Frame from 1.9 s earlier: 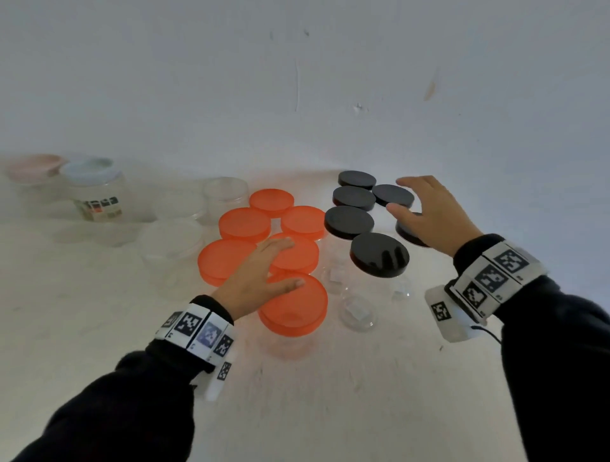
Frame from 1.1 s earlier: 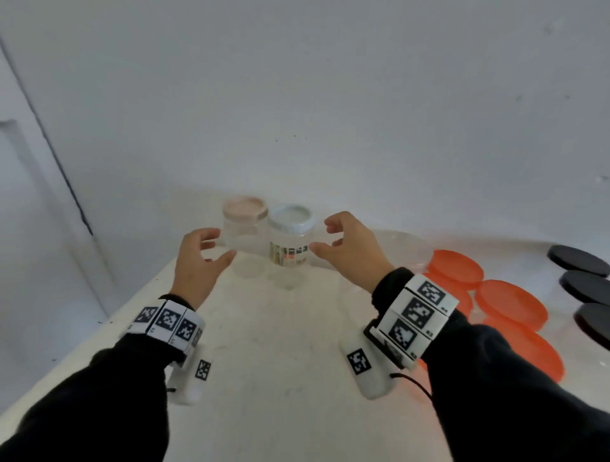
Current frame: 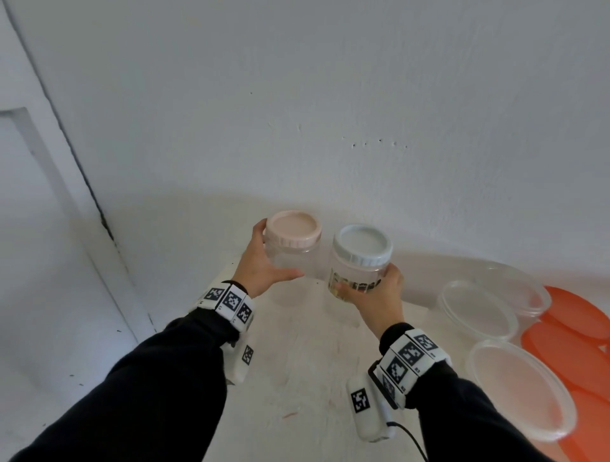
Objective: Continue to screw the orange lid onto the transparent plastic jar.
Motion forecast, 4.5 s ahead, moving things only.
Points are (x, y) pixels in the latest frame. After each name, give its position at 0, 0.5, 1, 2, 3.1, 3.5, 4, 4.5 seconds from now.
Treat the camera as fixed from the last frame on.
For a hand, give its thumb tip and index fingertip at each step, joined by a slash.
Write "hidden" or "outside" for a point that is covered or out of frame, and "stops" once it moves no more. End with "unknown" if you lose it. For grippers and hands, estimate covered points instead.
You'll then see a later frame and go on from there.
clear jar with pink lid: (293, 244) (235, 238) (239, 234) (249, 237) stops
labelled jar with pale blue lid: (359, 263) (309, 257) (295, 246) (309, 250) stops
short clear jar with clear lid: (515, 402) (515, 402) (515, 402) (515, 402) (393, 362) (361, 290) (356, 278) (357, 282)
left hand: (303, 271)/(270, 219) (245, 263)/(214, 214) (247, 261)/(218, 212) (267, 244)/(244, 189) (326, 256)/(319, 224) stops
right hand: (334, 286)/(376, 261) (291, 284)/(323, 254) (277, 272)/(307, 245) (299, 288)/(333, 246) (381, 378)/(378, 320) (339, 299)/(349, 261) (336, 287)/(346, 252) (400, 296)/(417, 262)

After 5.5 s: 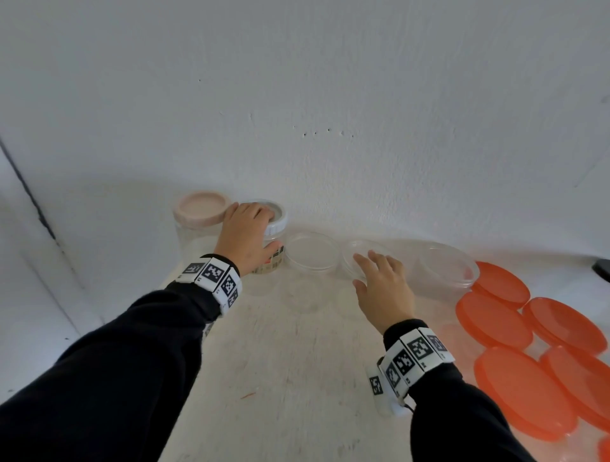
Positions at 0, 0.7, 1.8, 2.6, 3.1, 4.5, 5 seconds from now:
tall clear jar with clear lid: (443, 278) (445, 273) (415, 365) (383, 354) (367, 287) (351, 225) (350, 225)
clear jar with orange lid: (518, 402) (518, 402) (524, 416) (459, 374) (435, 322) (422, 294) (419, 289)
left hand: (280, 240)/(271, 215) (279, 241)/(270, 216) (405, 324)/(396, 279) (383, 380)/(388, 314) (379, 311)/(363, 239) (366, 223)/(355, 182) (374, 222)/(354, 181)
right hand: (357, 278)/(357, 249) (417, 270)/(432, 248) (488, 388)/(501, 352) (429, 388)/(432, 322) (409, 334)/(417, 282) (402, 303)/(412, 259) (395, 282)/(406, 258)

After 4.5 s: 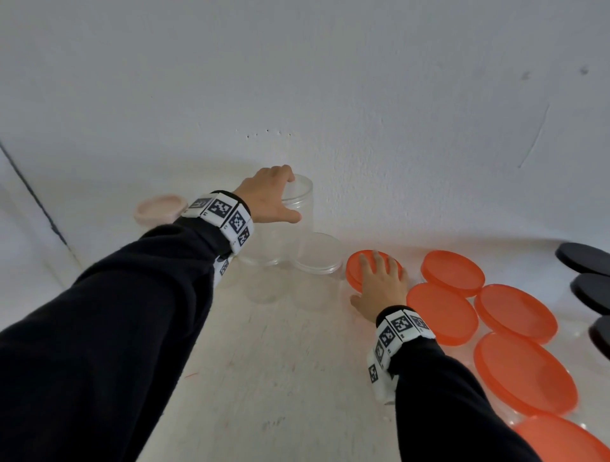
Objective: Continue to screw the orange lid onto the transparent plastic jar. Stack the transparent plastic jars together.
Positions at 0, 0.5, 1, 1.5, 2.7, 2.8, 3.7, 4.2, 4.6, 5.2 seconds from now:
clear jar with orange lid: (440, 323) (440, 323) (440, 323) (433, 317) (360, 349) (360, 349) (360, 349) (360, 349) (360, 349) (366, 351)
clear jar with orange lid: (451, 280) (451, 280) (451, 280) (451, 280) (447, 280) (438, 279) (425, 288) (428, 293) stops
clear jar with orange lid: (562, 444) (562, 444) (562, 444) (562, 444) (562, 444) (562, 444) (562, 444) (562, 444) (562, 444) outside
left hand: (299, 215)/(291, 178) (306, 214)/(291, 177) (307, 214)/(292, 179) (306, 215)/(290, 178) (307, 214)/(291, 178) (307, 214)/(291, 178) (308, 214)/(292, 175) (303, 216)/(290, 170) (340, 246)/(332, 207) (391, 400)/(387, 325)
right hand: (351, 292)/(362, 250) (343, 271)/(359, 249) (341, 276)/(356, 249) (399, 311)/(423, 288) (418, 287)/(424, 261) (421, 281)/(418, 259) (414, 280)/(427, 261) (460, 324)/(464, 304) (520, 415)/(513, 383) outside/(484, 417)

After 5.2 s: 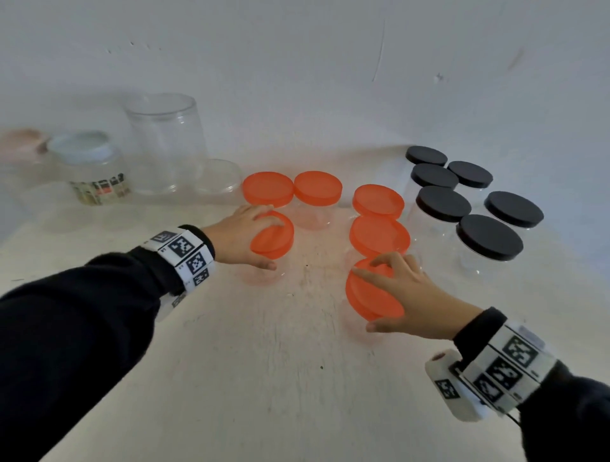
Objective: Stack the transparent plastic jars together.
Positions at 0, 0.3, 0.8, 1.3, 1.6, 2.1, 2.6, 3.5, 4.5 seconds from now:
clear jar with orange lid: (267, 247) (268, 246) (268, 167) stops
clear jar with orange lid: (378, 245) (378, 245) (378, 245) (378, 245) (378, 245) (378, 245) (378, 245) (378, 245) (331, 253)
clear jar with orange lid: (376, 301) (335, 284) (316, 260) (315, 255) (314, 255) (312, 235) (327, 163) stops
left hand: (285, 270)/(282, 223) (275, 266)/(284, 223) (281, 181)/(281, 133) (287, 177)/(285, 140) (284, 170)/(284, 139) (281, 177)/(282, 137) stops
right hand: (359, 325)/(348, 263) (314, 304)/(306, 257) (292, 273)/(296, 227) (292, 264)/(297, 221) (291, 265)/(297, 221) (311, 253)/(298, 199) (317, 171)/(328, 133) (313, 171)/(346, 128) (328, 257)/(319, 237)

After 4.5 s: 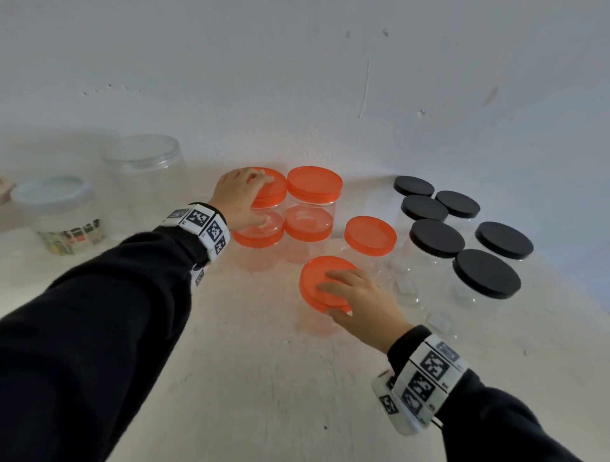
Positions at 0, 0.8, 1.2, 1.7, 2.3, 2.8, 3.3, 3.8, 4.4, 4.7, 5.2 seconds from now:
clear jar with orange lid: (368, 247) (369, 245) (359, 240) (356, 235) (349, 236) stops
clear jar with orange lid: (327, 294) (285, 305) (285, 305) (285, 305) (280, 303) (362, 208) (365, 206) stops
right hand: (325, 303)/(314, 280) (335, 255)/(337, 226) (362, 249)/(352, 231) (349, 249)/(350, 225) (266, 335)/(254, 273) (338, 217)/(362, 172) (343, 202)/(369, 181) (328, 212)/(344, 192) (298, 242)/(329, 223) (295, 245)/(327, 223) (310, 249)/(335, 234)

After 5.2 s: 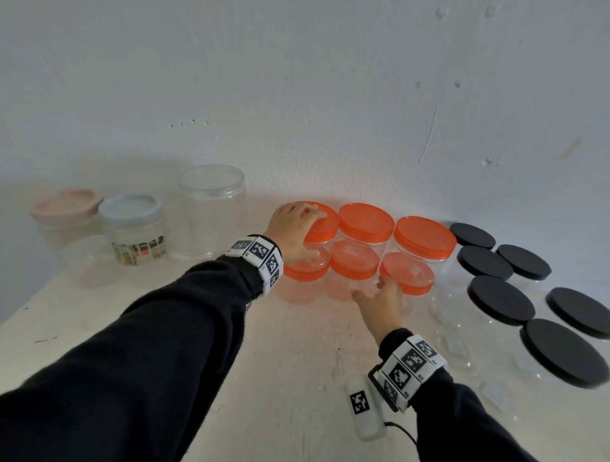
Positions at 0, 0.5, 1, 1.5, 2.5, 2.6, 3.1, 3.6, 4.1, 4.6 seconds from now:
clear jar with black lid: (483, 326) (483, 326) (483, 326) (483, 326) (483, 326) (483, 326) (513, 336) (507, 338) (393, 300) (384, 298)
clear jar with black lid: (538, 376) (538, 376) (538, 376) (538, 376) (533, 372) (531, 376) (567, 387) (562, 382) (459, 332) (456, 326)
left hand: (321, 251)/(324, 210) (359, 238)/(351, 201) (368, 250)/(365, 209) (366, 250)/(366, 208) (448, 295)/(455, 276) (461, 309)/(468, 286) (511, 340)/(525, 297) (488, 336)/(499, 296) (383, 295)/(381, 255) (376, 291)/(373, 254)
right hand: (356, 290)/(382, 277) (398, 299)/(424, 284) (388, 283)/(415, 288) (391, 288)/(426, 285) (515, 338)/(530, 317) (513, 356)/(535, 322) (561, 391)/(552, 339) (555, 408)/(543, 330) (443, 350)/(439, 292) (481, 276)/(471, 257)

